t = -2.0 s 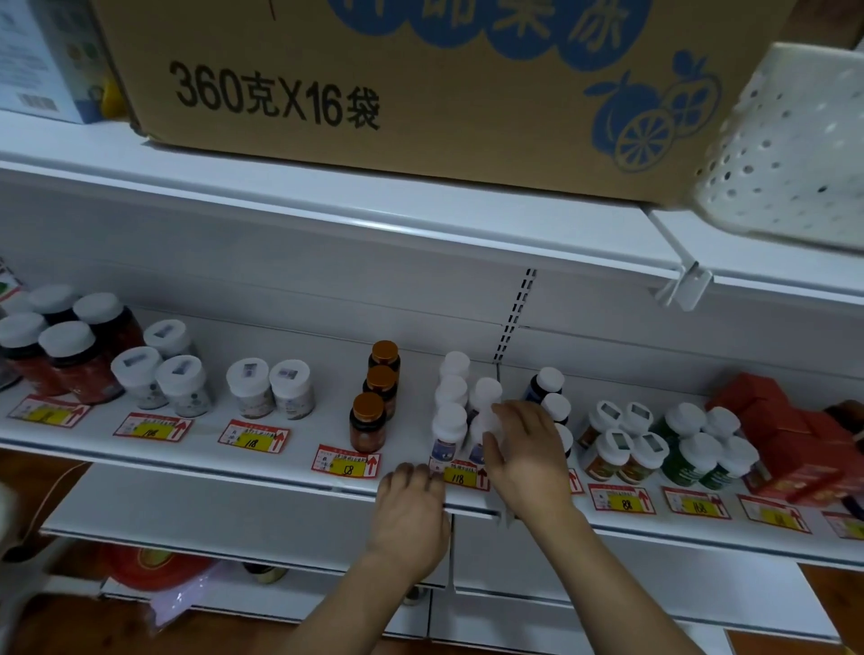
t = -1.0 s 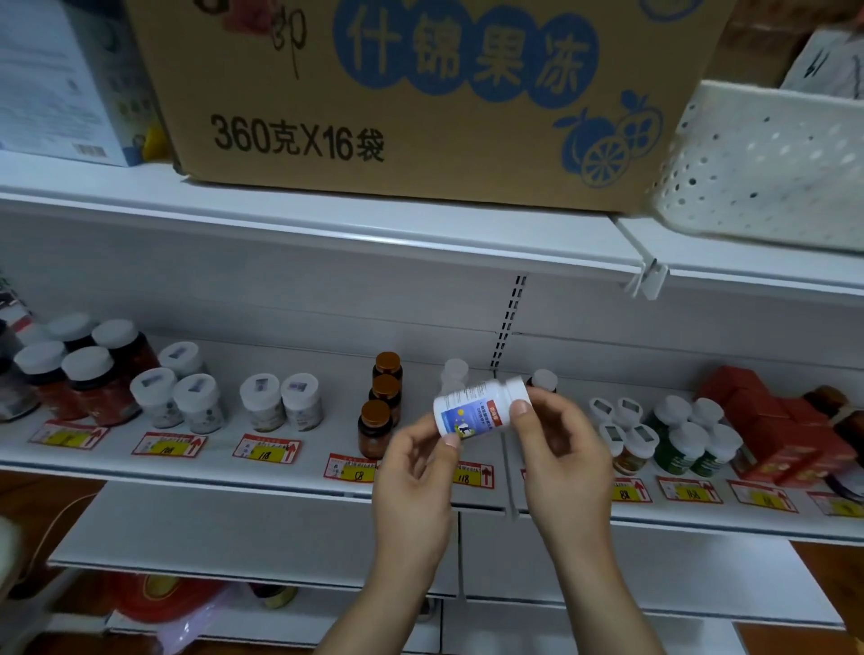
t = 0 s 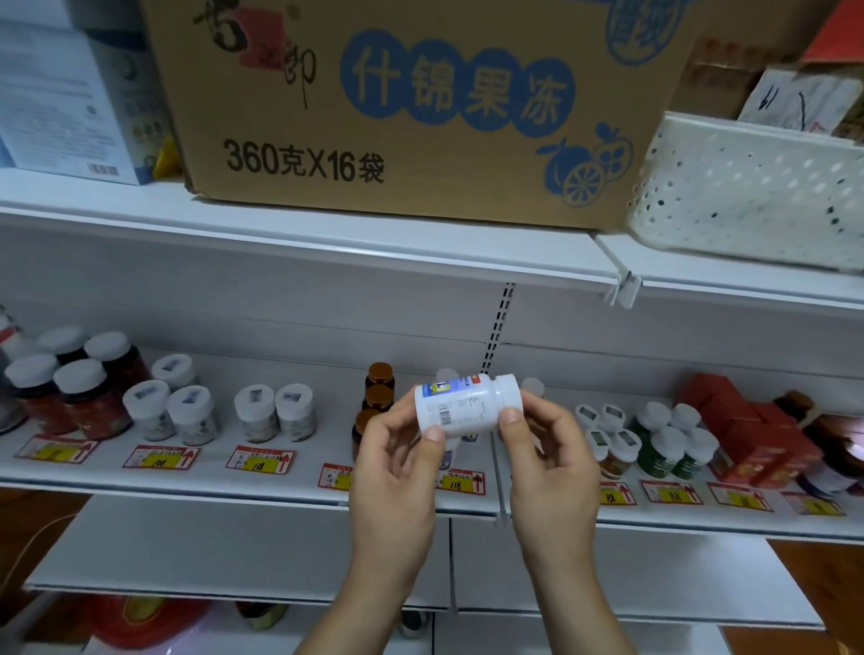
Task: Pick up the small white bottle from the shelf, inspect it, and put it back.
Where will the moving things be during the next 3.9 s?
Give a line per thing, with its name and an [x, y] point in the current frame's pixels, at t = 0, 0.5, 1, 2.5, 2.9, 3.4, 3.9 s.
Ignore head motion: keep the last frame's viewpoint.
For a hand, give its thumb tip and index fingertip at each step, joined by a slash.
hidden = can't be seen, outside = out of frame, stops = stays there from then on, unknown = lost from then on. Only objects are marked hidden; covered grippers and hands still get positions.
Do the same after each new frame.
small white bottle with blue label: [467, 404] [472, 398] [469, 391] [472, 403] [490, 399] [480, 394] [487, 421]
left hand: [434, 429]/[425, 401] [433, 415]/[430, 406] [431, 409]/[426, 398] [440, 419]/[456, 418] [451, 414]/[451, 414] [474, 401]/[446, 363] [468, 452]/[455, 410]
right hand: [512, 412]/[516, 392] [519, 413]/[518, 385] [511, 409]/[515, 381] [479, 418]/[506, 379] [535, 405]/[532, 385] [519, 415]/[507, 408] [514, 416]/[517, 401]

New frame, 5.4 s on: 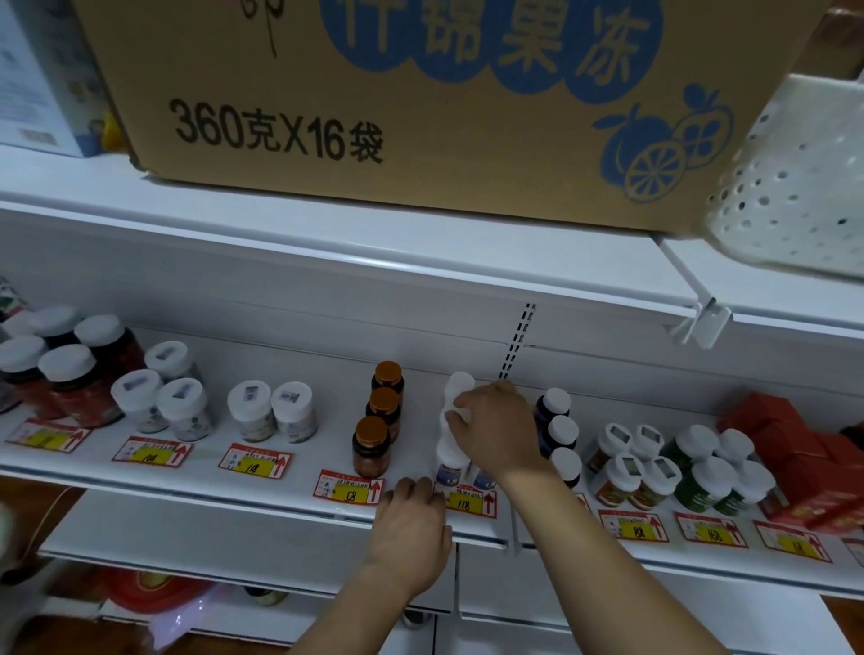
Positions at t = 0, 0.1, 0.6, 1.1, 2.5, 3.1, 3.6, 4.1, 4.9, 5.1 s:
small white bottle with blue label: [454, 416] [451, 418] [453, 404] [482, 420] [474, 434] [468, 424] [464, 410] [460, 417] [469, 423] [473, 425]
left hand: [447, 517]/[439, 493] [446, 517]/[438, 494] [437, 476]/[435, 480] [445, 442]/[450, 428] [429, 452]/[433, 437] [419, 440]/[425, 431] [421, 423]/[423, 414] [419, 424]/[423, 414] [428, 427]/[452, 431] [433, 429]/[451, 428]
right hand: [454, 412]/[461, 415] [448, 406]/[459, 411] [466, 389]/[470, 394] [524, 405]/[520, 399] [525, 440]/[531, 419] [520, 431]/[519, 410] [513, 422]/[511, 400] [509, 423]/[511, 404] [482, 436]/[521, 403] [479, 439]/[516, 400]

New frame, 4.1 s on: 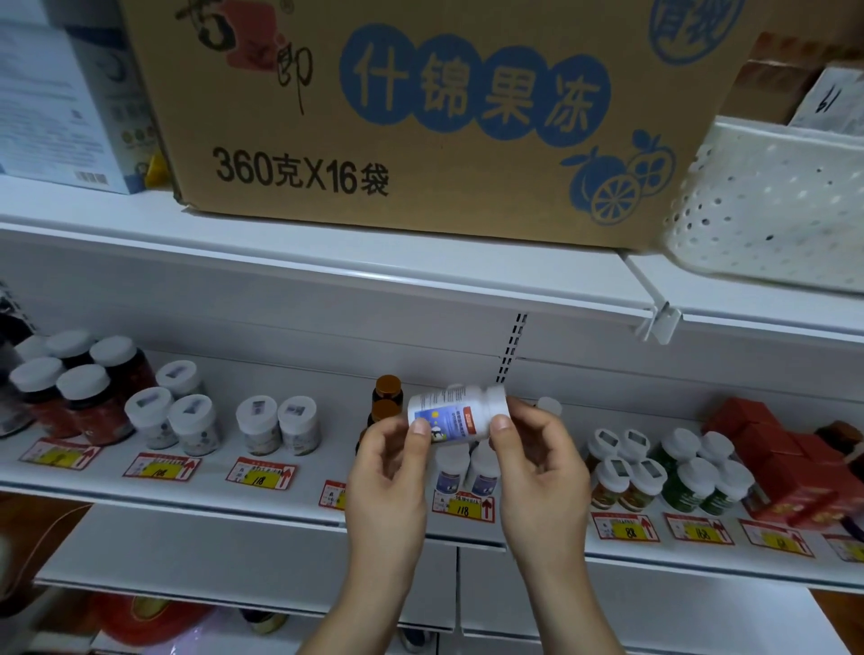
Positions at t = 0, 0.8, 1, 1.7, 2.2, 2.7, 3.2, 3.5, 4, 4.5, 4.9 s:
small white bottle with blue label: [458, 415] [467, 419] [470, 421] [456, 414] [458, 432] [463, 398] [450, 421] stops
small white bottle with blue label: hidden hidden hidden hidden hidden [477, 428] [476, 427] [476, 427] [475, 426] [492, 412] [491, 417]
left hand: [422, 421]/[425, 415] [429, 427]/[451, 431] [434, 429]/[450, 428] [457, 429]/[415, 400] [437, 449]/[423, 408] [445, 471]/[423, 435] [446, 523]/[428, 498] [440, 517]/[429, 497] [437, 520]/[430, 495] [435, 510]/[429, 492] [457, 445]/[462, 431]
right hand: [502, 420]/[503, 403] [478, 431]/[512, 399] [475, 433]/[507, 396] [501, 436]/[488, 432] [497, 437]/[499, 417] [481, 398]/[479, 376] [458, 420]/[461, 411] [456, 423]/[463, 429] [484, 417]/[491, 431] [504, 404]/[504, 413] [524, 403]/[522, 392]

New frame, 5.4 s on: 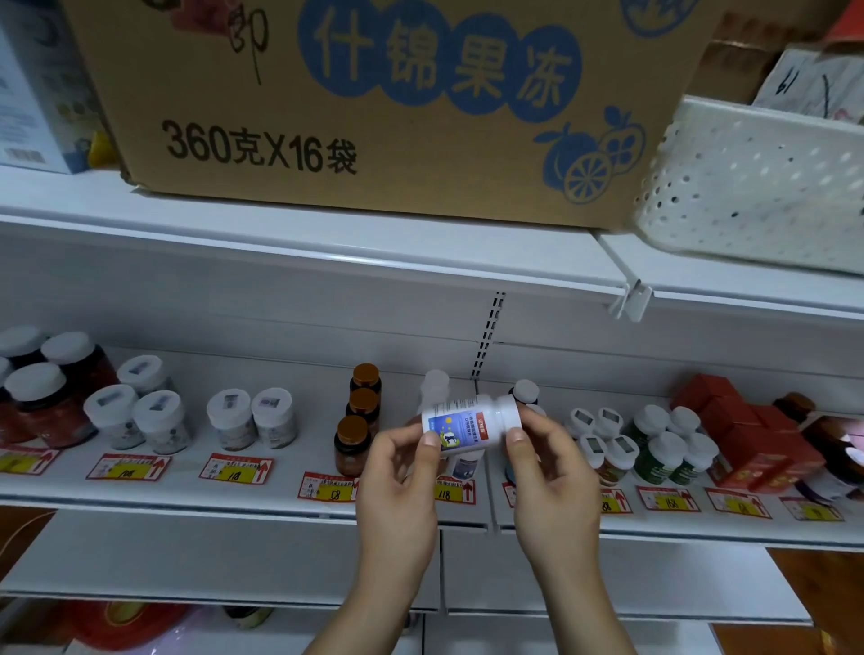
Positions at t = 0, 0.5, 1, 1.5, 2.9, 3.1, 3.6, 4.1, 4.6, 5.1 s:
small white bottle with blue label: [471, 424] [462, 418] [459, 413] [451, 406] [449, 396] [452, 400] [453, 406] [455, 412] [457, 405] [470, 408]
left hand: [433, 435]/[433, 430] [423, 440]/[423, 423] [421, 430]/[424, 417] [408, 419]/[417, 412] [421, 413]/[414, 409] [422, 413]/[419, 410] [413, 415]/[431, 416] [416, 425]/[440, 415] [436, 416]/[417, 395] [440, 418]/[435, 390]
right hand: [515, 432]/[512, 407] [507, 428]/[505, 402] [502, 419]/[504, 393] [498, 409]/[499, 391] [489, 405]/[493, 385] [490, 406]/[491, 383] [478, 413]/[494, 388] [460, 428]/[490, 393] [500, 425]/[493, 414] [506, 416]/[506, 409]

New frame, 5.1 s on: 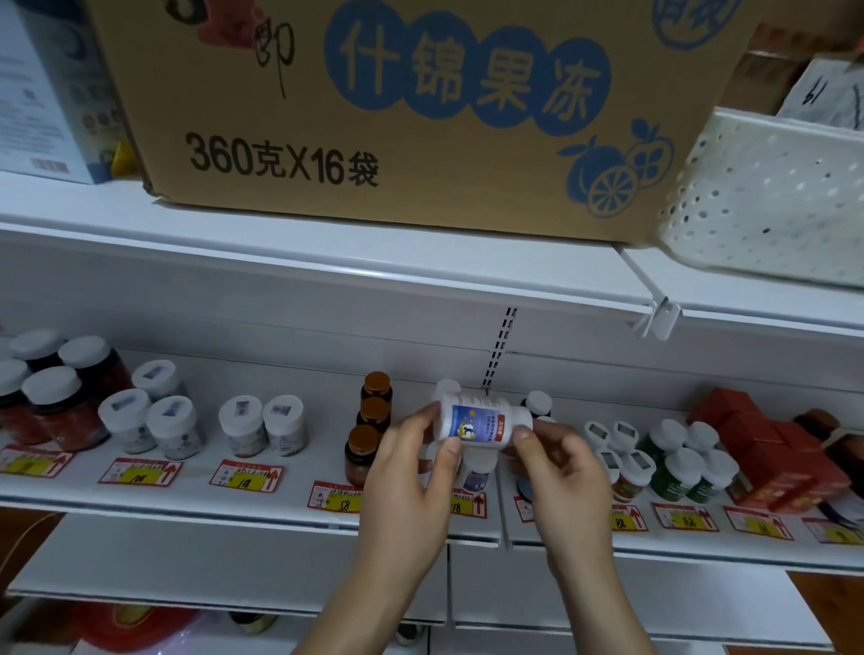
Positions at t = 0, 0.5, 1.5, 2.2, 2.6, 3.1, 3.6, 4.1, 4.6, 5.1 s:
small white bottle with blue label: [485, 421] [489, 400] [472, 420] stops
small white bottle with blue label: [448, 389] [448, 389] [448, 389] [437, 382] [446, 358] [479, 390] [485, 405] [482, 405] [495, 401] [503, 408]
left hand: [456, 433]/[450, 403] [452, 482]/[438, 461] [436, 501]/[427, 498] [431, 498]/[421, 499] [420, 416]/[421, 414] [435, 416]/[434, 407] [438, 429]/[438, 418] [430, 422]/[431, 419] [434, 417]/[437, 419] [435, 421]/[439, 421]
right hand: [522, 430]/[522, 424] [506, 399]/[508, 386] [479, 400]/[478, 405] [449, 380]/[449, 380] [477, 357]/[473, 348] [520, 402]/[515, 384] [516, 419]/[518, 401] [513, 424]/[509, 399] [517, 420]/[519, 396] [514, 422]/[516, 402]

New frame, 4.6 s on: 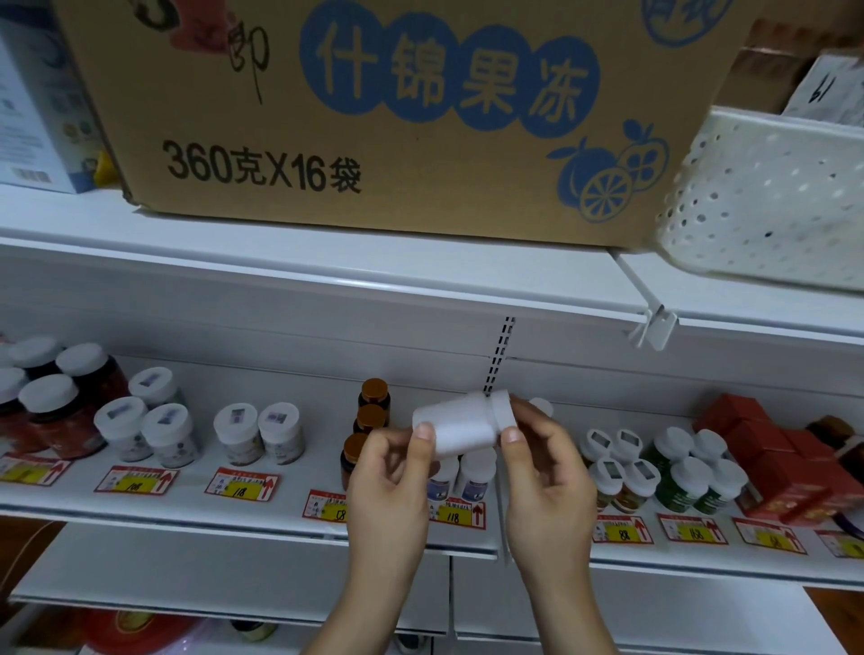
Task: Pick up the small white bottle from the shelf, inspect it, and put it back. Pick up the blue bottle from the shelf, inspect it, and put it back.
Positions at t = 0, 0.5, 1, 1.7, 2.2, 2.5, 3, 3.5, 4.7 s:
small white bottle with blue label: [464, 423] [461, 424] [478, 425] [479, 447] [449, 426] [446, 429] [458, 407] [449, 392] [442, 401]
left hand: [424, 429]/[428, 430] [424, 433]/[431, 431] [445, 438]/[446, 442] [432, 458]/[462, 459] [421, 441]/[417, 435] [454, 441]/[409, 405] [436, 437]/[430, 413] [446, 524]/[426, 499] [482, 576]/[482, 549]
right hand: [511, 431]/[513, 406] [508, 433]/[509, 412] [523, 426]/[525, 411] [484, 458]/[520, 423] [488, 425]/[493, 408] [496, 443]/[475, 450] [499, 402]/[499, 393] [458, 384]/[459, 371] [544, 429]/[540, 424]

